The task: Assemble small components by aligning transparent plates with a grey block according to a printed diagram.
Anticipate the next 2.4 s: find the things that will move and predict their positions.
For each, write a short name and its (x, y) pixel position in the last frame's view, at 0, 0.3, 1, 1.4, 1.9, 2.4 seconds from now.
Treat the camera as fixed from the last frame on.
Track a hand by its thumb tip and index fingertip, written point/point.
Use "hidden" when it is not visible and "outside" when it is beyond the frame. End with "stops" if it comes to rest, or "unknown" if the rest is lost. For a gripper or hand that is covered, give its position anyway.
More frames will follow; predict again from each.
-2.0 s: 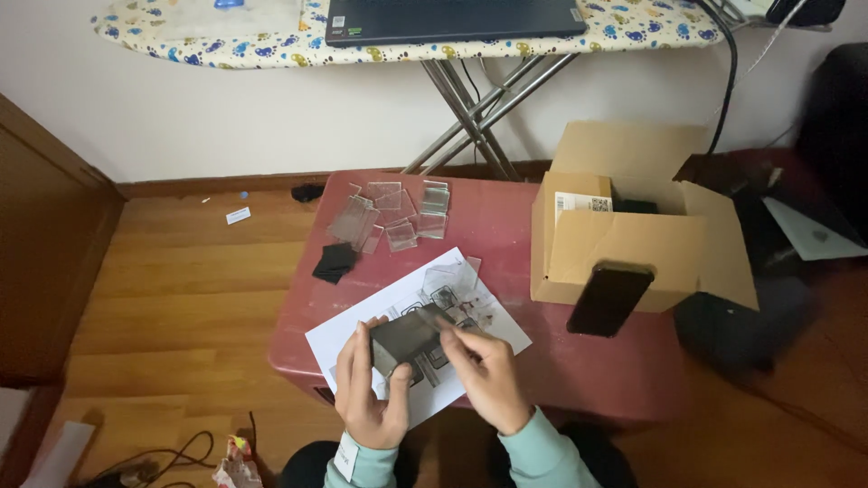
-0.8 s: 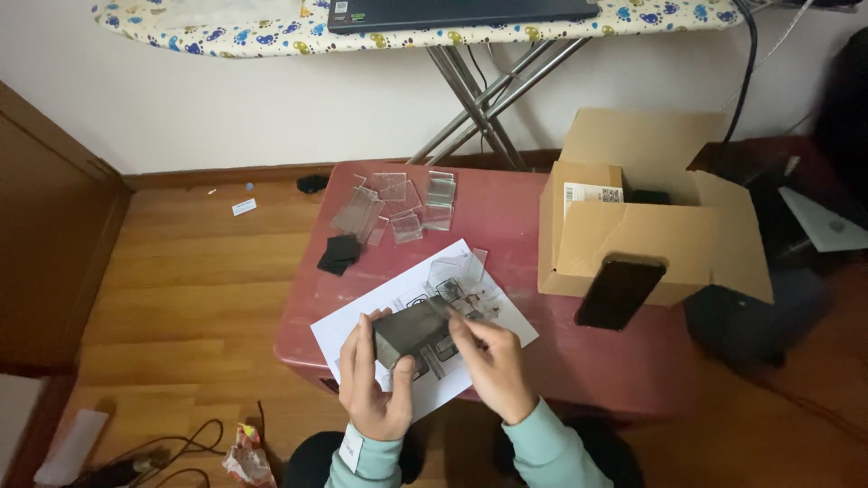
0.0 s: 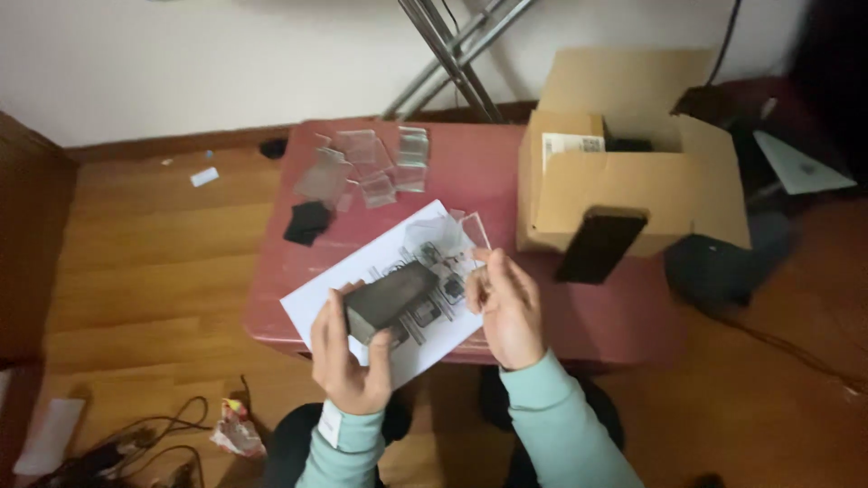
grey rectangular block: (391, 298) (391, 297) (389, 303) (387, 304) (391, 301) (359, 300)
narrow transparent plate: (476, 235) (485, 233) (395, 289) (404, 287) (405, 290) (465, 264)
left hand: (381, 333)/(332, 294) (381, 330)/(334, 292) (389, 338)/(342, 300) (387, 336)/(346, 295) (392, 335)/(347, 292) (324, 335)/(283, 306)
right hand: (498, 257)/(469, 255) (504, 256)/(474, 252) (407, 295)/(406, 291) (418, 290)/(403, 275) (414, 285)/(412, 287) (466, 258)/(465, 251)

